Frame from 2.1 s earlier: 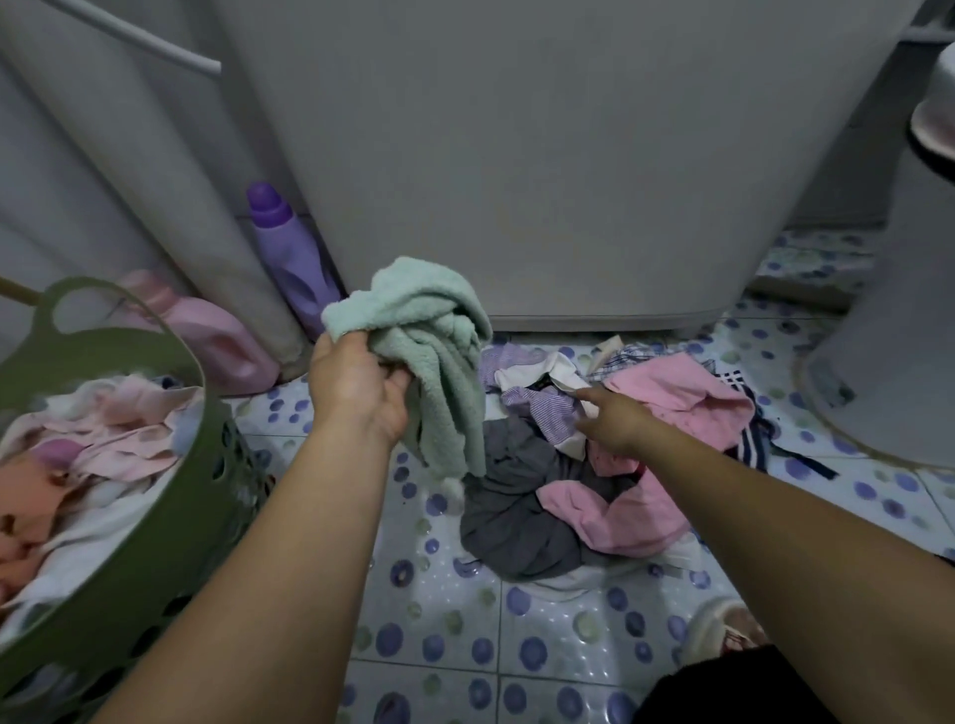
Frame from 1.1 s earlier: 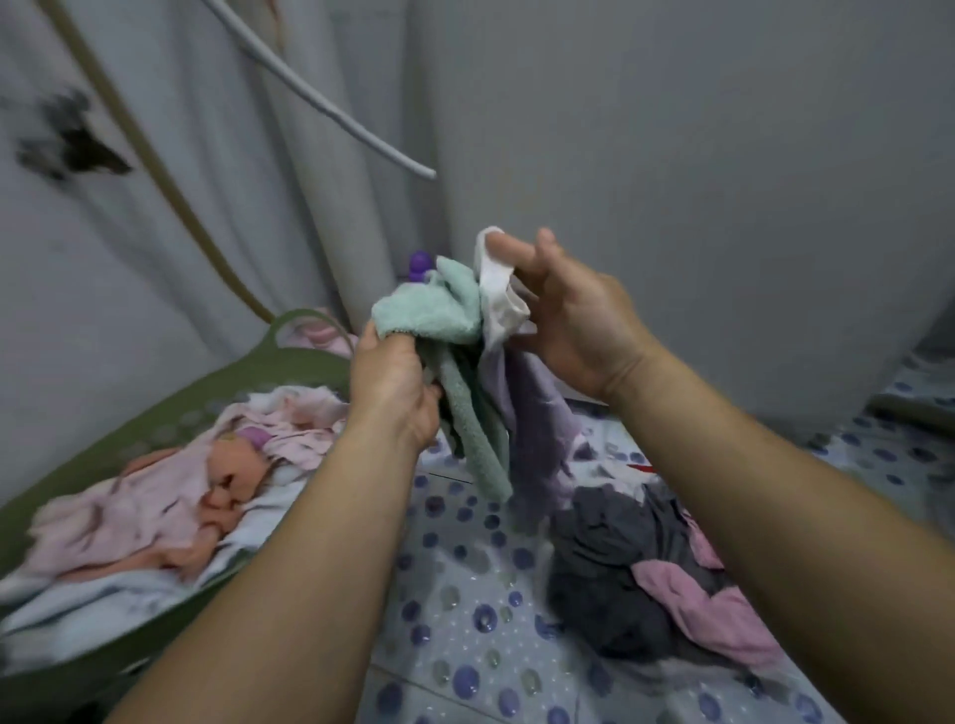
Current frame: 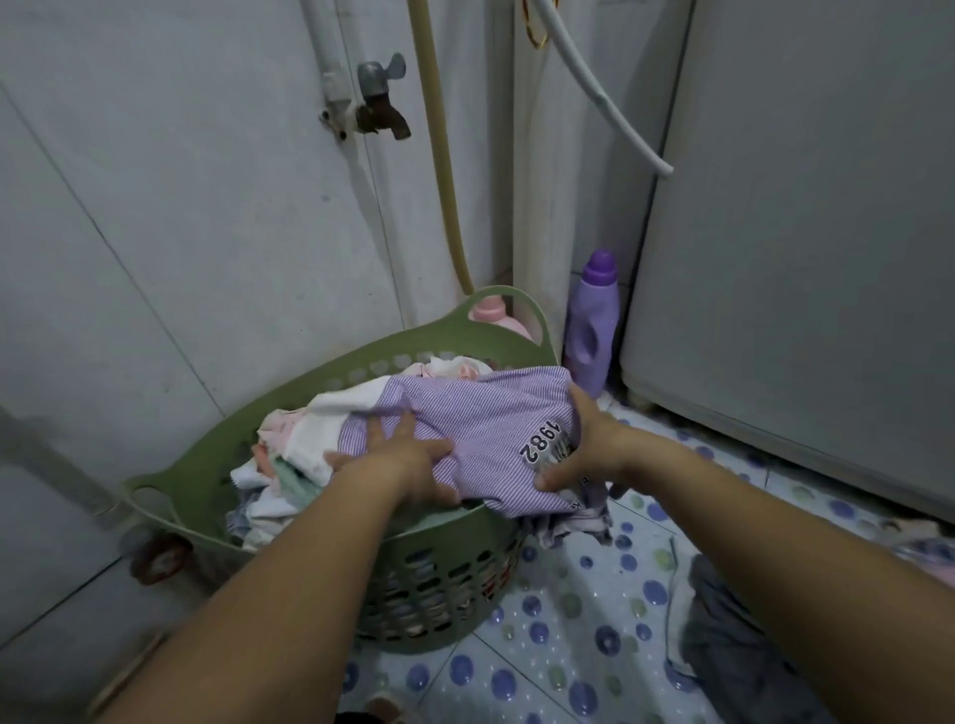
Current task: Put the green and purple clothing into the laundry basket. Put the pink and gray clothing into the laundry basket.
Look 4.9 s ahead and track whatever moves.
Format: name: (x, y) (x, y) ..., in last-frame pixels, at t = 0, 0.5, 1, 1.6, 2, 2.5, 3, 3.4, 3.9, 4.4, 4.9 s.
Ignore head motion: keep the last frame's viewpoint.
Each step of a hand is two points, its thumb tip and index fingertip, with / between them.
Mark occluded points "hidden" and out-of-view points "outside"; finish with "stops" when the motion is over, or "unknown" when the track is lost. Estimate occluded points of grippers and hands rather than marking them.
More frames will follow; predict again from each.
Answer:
purple striped shirt with white sleeves: (470, 433) (439, 402) (453, 431) (528, 438) stops
pink garment: outside outside outside outside outside outside (923, 516) (954, 587) (866, 556) (678, 364) (468, 338)
dark gray garment: (746, 649) (746, 649) (746, 649) (746, 649) (746, 649) (746, 649) (746, 649) (769, 684) (778, 634) (693, 503) (562, 487)
left hand: (462, 493)/(455, 437) (423, 494)/(403, 456) (434, 464)/(399, 443) (707, 538)/(718, 503) (830, 694)/(818, 641) outside/(922, 570) (753, 408)/(739, 408) (795, 519)/(809, 519) (753, 525)/(760, 524) (746, 466)/(700, 409) (541, 366)/(535, 363)
right hand: (534, 490)/(566, 382) (484, 357)/(460, 335) (554, 396)/(524, 392) (831, 566)/(808, 551) outside (921, 545)/(946, 561) outside (872, 670)/(891, 660) (855, 556)/(841, 550) (774, 316)/(790, 319) (656, 436)/(646, 396)

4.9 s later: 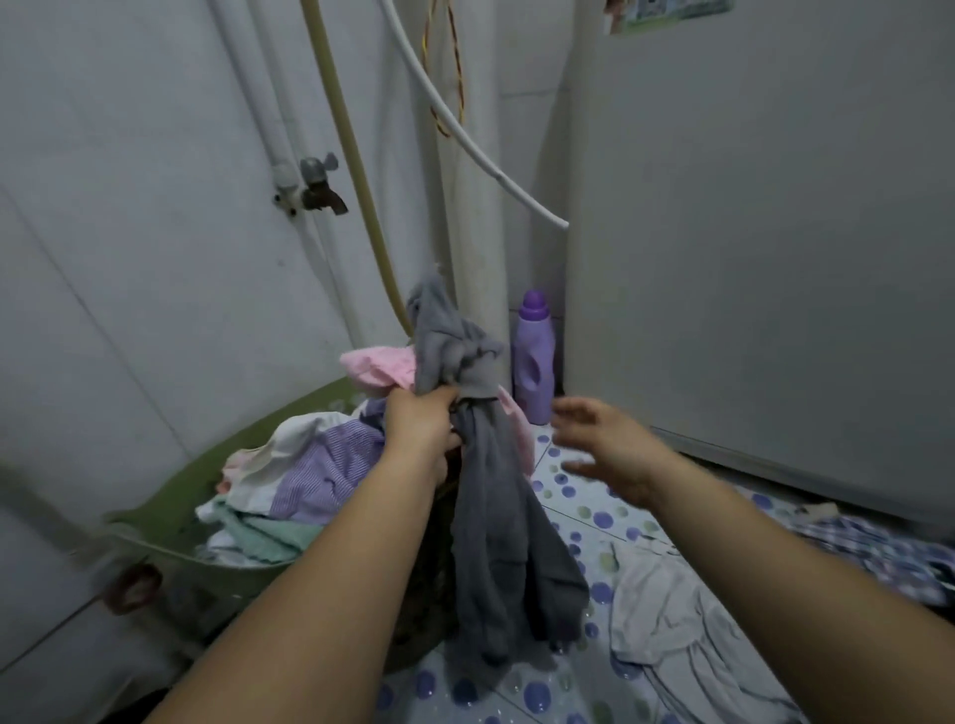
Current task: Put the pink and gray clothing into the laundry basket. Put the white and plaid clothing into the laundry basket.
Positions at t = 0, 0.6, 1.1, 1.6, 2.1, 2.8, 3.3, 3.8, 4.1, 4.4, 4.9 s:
pink garment: (385, 367) (432, 419) (438, 425) (383, 325) (327, 411) (425, 406) stops
dark gray garment: (492, 493) (419, 521) (430, 537) (395, 459) (423, 493) (395, 474) (394, 472) (341, 451) stops
plain white garment: (686, 634) (686, 634) (686, 634) (686, 634) (686, 634) (686, 634) (686, 634) (686, 634) (686, 634) (723, 579) (750, 491)
left hand: (454, 387)/(450, 385) (291, 403)/(275, 411) (360, 446)/(326, 406) (267, 395)/(236, 372) (275, 437)/(258, 410) (372, 491)/(327, 425) (380, 456)/(346, 421) (636, 527)/(633, 500) (729, 623)/(718, 596) (723, 647)/(707, 616) (716, 563)/(673, 542)
right hand: (549, 436)/(545, 406) (517, 551)/(527, 492) (479, 521)/(484, 513) (424, 333)/(411, 331) (376, 412)/(377, 389) (401, 430)/(381, 404) (440, 446)/(418, 406) (719, 548)/(714, 521) (779, 661)/(772, 652) (759, 655)/(766, 643) (750, 450)/(753, 440)

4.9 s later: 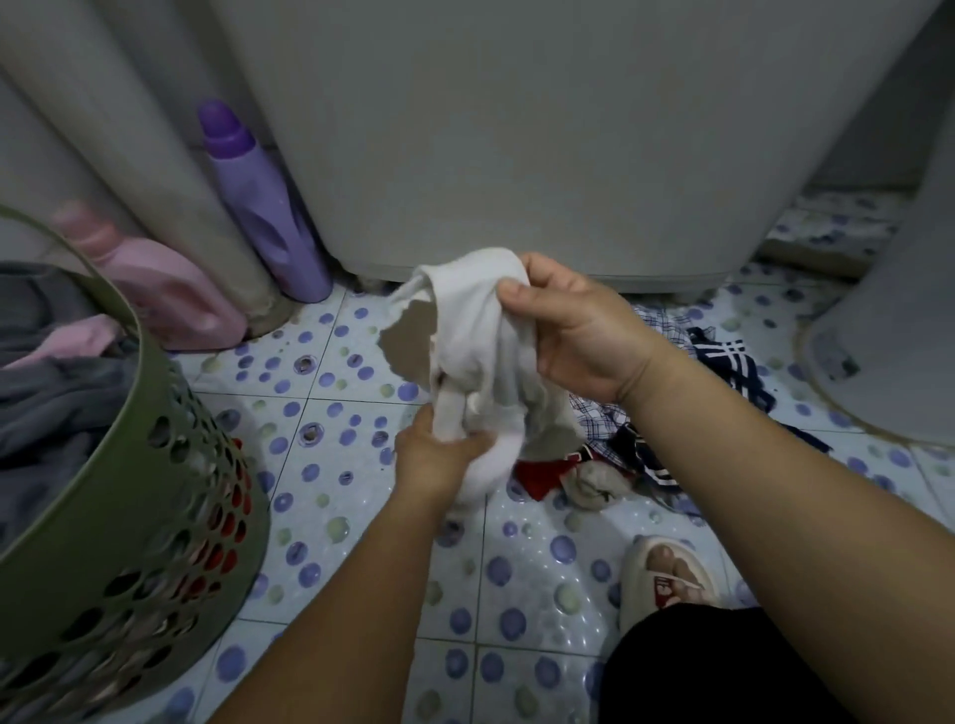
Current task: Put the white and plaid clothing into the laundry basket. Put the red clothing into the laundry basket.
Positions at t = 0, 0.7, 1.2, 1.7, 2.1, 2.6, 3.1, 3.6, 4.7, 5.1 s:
plain white garment: (477, 366) (442, 414) (467, 406) (377, 301) outside outside outside hidden outside hidden
plaid and navy striped clothing: (694, 366) (645, 373) (639, 377) (447, 242) hidden outside outside outside outside outside
left hand: (497, 425)/(458, 411) (421, 401)/(410, 391) (454, 392)/(442, 373) (344, 307)/(327, 281) outside outside outside outside (41, 380)/(48, 327) (460, 431)/(462, 384)
right hand: (493, 289)/(489, 276) (621, 425)/(628, 372) (639, 388)/(630, 370) (491, 189)/(497, 184) outside outside outside outside (249, 327)/(260, 305) (577, 381)/(587, 351)

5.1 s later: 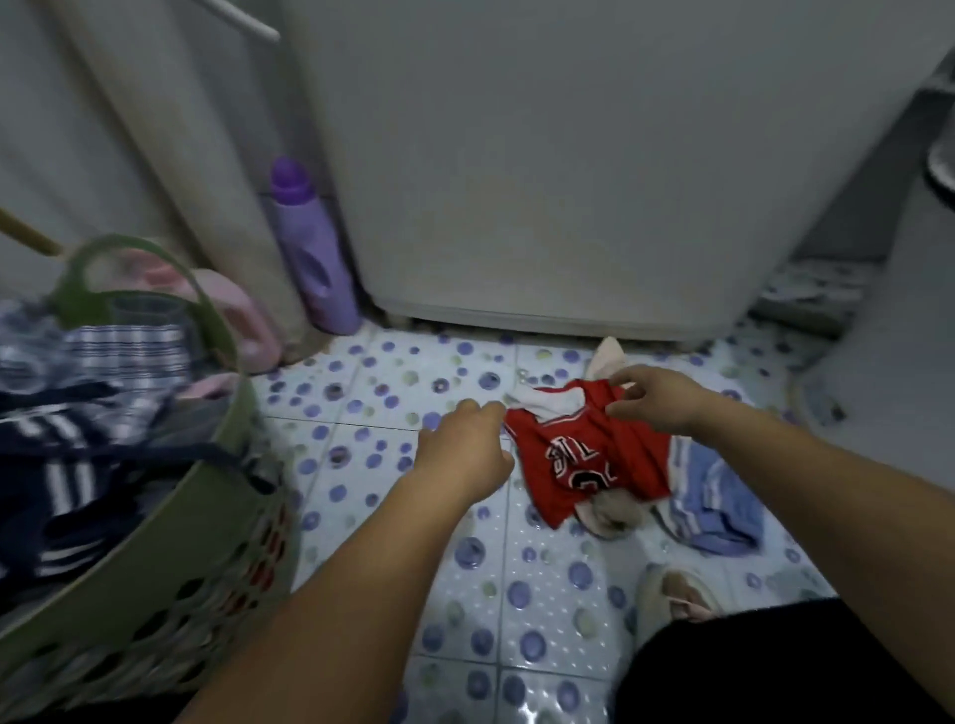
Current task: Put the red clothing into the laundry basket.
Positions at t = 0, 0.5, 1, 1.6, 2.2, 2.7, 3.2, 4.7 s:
red basketball jersey: (582, 448) (591, 428) (582, 359) (532, 387) (536, 407) (532, 388) (457, 319) outside
beige garment: (609, 511) (609, 511) (609, 511) (609, 511) (611, 427) (609, 403) (534, 336) (195, 383)
left hand: (503, 449)/(502, 408) (586, 480)/(583, 442) (612, 444)/(543, 363) (498, 372)/(486, 360) (514, 389)/(512, 377) (515, 377)/(513, 360) (455, 332)/(450, 307) outside
right hand: (603, 410)/(609, 385) (631, 482)/(632, 447) (624, 300)/(619, 301) (654, 342)/(640, 348) (599, 479)/(611, 425) (599, 403)/(601, 391) (520, 289)/(523, 271) (147, 345)/(206, 304)

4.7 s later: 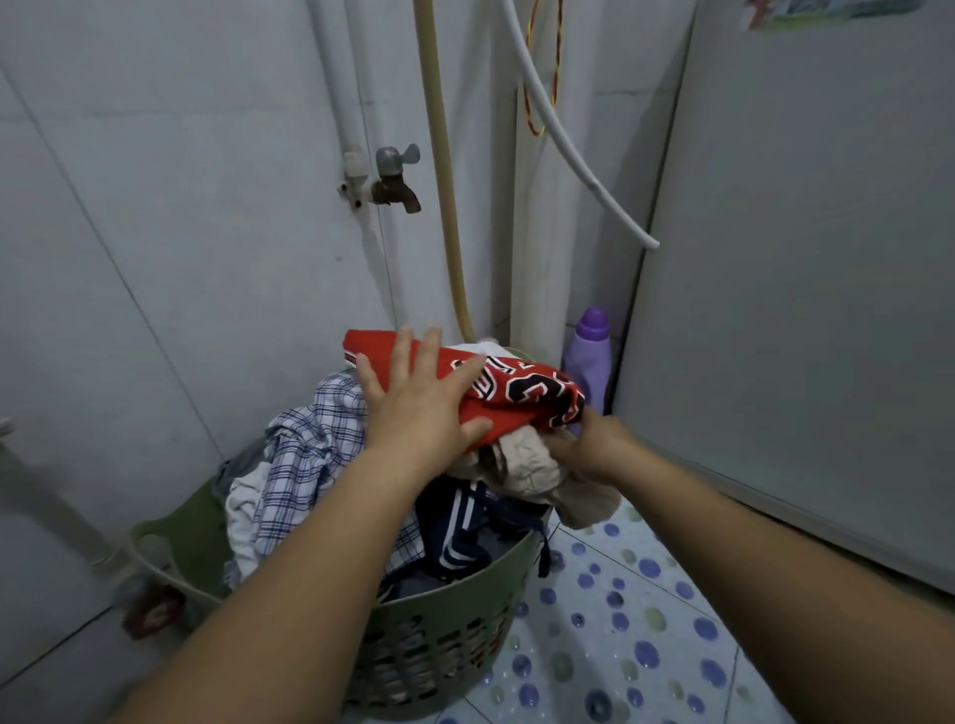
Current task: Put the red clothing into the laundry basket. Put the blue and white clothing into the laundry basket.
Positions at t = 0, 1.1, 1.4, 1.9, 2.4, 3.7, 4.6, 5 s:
red basketball jersey: (477, 385) (475, 403) (427, 402) stops
blue garment with white trim: outside outside outside outside outside (831, 680) (806, 660) (728, 511)
white garment with blue print: outside outside outside outside outside (817, 617) (831, 591) (804, 541)
left hand: (492, 415)/(483, 347) (500, 425)/(496, 408) (657, 421)/(669, 408) (903, 636)/(894, 619) outside/(889, 712) (757, 635)/(776, 628) (707, 553)/(717, 554) (674, 425)/(696, 418)
right hand: (533, 435)/(560, 414) (554, 432)/(552, 403) (735, 472)/(724, 457) outside outside (843, 641)/(839, 622) (816, 578)/(814, 570) (743, 528)/(753, 450)

